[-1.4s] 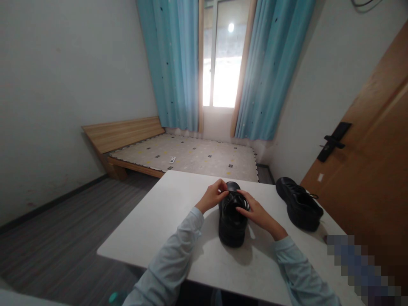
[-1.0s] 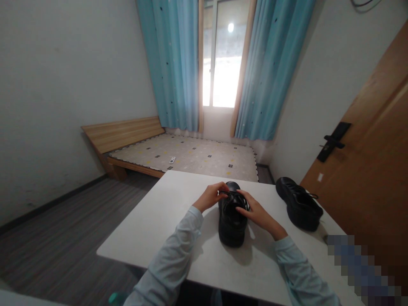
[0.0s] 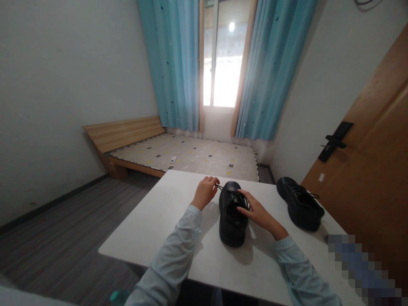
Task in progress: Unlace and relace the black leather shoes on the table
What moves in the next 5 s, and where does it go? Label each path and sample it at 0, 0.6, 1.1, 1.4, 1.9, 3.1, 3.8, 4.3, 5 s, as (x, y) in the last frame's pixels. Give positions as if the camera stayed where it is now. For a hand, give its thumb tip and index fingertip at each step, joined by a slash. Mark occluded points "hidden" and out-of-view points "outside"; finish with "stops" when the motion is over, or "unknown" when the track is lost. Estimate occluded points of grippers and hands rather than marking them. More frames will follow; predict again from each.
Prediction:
black shoelace: (223, 190) (227, 187) (227, 186) (227, 186) (229, 187) (237, 195) (241, 195) stops
left hand: (216, 187)/(220, 186) (222, 181)/(219, 182) (222, 182)/(221, 182) (221, 181)/(221, 180) (223, 183)/(224, 181) (229, 194)/(229, 191) (229, 194)/(232, 190) stops
right hand: (238, 207)/(237, 190) (239, 208)/(238, 190) (239, 208)/(239, 189) (239, 208)/(239, 190) (239, 208)/(239, 190) (242, 195)/(243, 195) (242, 190)/(243, 194) (242, 191)/(243, 191) (243, 196)/(243, 195)

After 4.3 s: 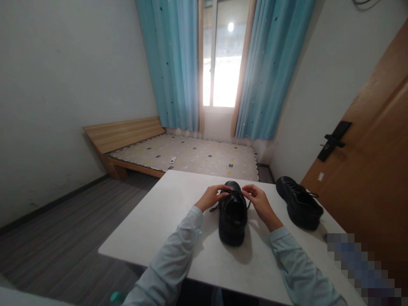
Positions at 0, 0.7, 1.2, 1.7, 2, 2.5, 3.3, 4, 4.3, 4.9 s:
left hand: (229, 195)/(232, 190) (228, 194)/(232, 190) (229, 195)/(232, 190) (229, 195)/(232, 190) (228, 194)/(232, 190) (226, 194)/(232, 190) (226, 194)/(232, 190) (227, 201)/(223, 200) (225, 196)/(223, 200) (226, 190)/(225, 191)
right hand: (242, 191)/(243, 190) (242, 195)/(243, 194) (244, 190)/(246, 192) (246, 191)/(247, 192) (247, 193)/(246, 194) (247, 197)/(244, 199) (248, 193)/(249, 195) (248, 193)/(251, 196) (247, 194)/(249, 197) (253, 188)/(255, 192)

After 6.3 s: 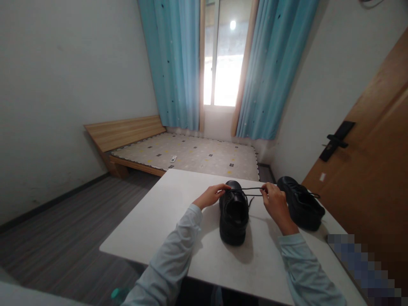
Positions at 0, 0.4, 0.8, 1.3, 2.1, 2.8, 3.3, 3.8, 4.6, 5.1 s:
black shoelace: (252, 190) (253, 189) (249, 187) (242, 194) (237, 192) (236, 192) (235, 192) (234, 191) (234, 192) (231, 190)
left hand: (225, 192)/(231, 190) (225, 192)/(231, 190) (227, 193)/(230, 189) (229, 193)/(226, 188) (229, 189)/(228, 189) (232, 189)/(229, 185) (229, 194)/(227, 192) (226, 185)/(225, 187) (226, 193)/(225, 192) (220, 190)/(221, 190)
right hand: (262, 189)/(262, 191) (264, 190)/(264, 190) (257, 191)/(256, 192) (246, 194)/(244, 190) (239, 200)/(238, 189) (239, 200)/(238, 188) (240, 201)/(242, 186) (241, 200)/(241, 189) (241, 200)/(243, 188) (241, 201)/(244, 187)

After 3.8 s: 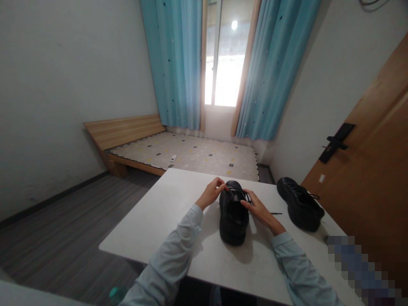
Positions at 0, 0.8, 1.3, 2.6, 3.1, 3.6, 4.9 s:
black shoelace: (234, 191) (234, 192) (230, 190) (226, 176) (237, 186) (240, 194) (237, 190)
left hand: (226, 185)/(225, 187) (226, 193)/(225, 192) (220, 190)/(221, 190) (217, 175)/(215, 174) (236, 195)/(237, 192) (238, 196)/(238, 193) (225, 190)/(226, 190)

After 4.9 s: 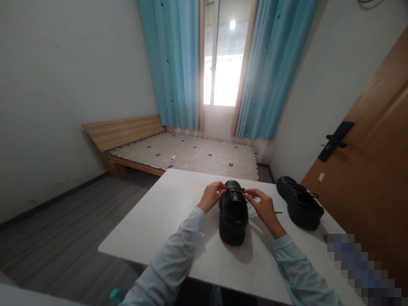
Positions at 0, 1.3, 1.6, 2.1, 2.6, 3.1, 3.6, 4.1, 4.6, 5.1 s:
black shoelace: (237, 190) (231, 185) (229, 184) (224, 191) (217, 182) (212, 183) (221, 188) (218, 188) (213, 185) (208, 181)
left hand: (226, 190)/(226, 190) (220, 180)/(220, 183) (221, 184)/(221, 185) (215, 193)/(217, 193) (206, 177)/(206, 177) (193, 169)/(192, 171) (226, 189)/(225, 185) (223, 185)/(223, 191) (213, 173)/(215, 180) (210, 171)/(210, 180)
right hand: (245, 193)/(246, 192) (240, 202)/(240, 191) stops

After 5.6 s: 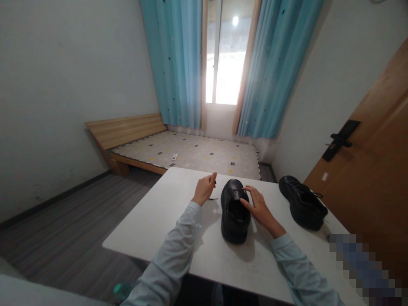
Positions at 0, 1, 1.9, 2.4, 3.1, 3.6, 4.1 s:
black shoelace: (212, 187) (214, 196) (185, 177) (170, 178) stops
left hand: (215, 174)/(215, 186) (211, 201)/(212, 196) (181, 176)/(182, 175) (174, 179)/(177, 176) (242, 192)/(244, 191) (245, 207)/(245, 208) (244, 208)/(243, 208)

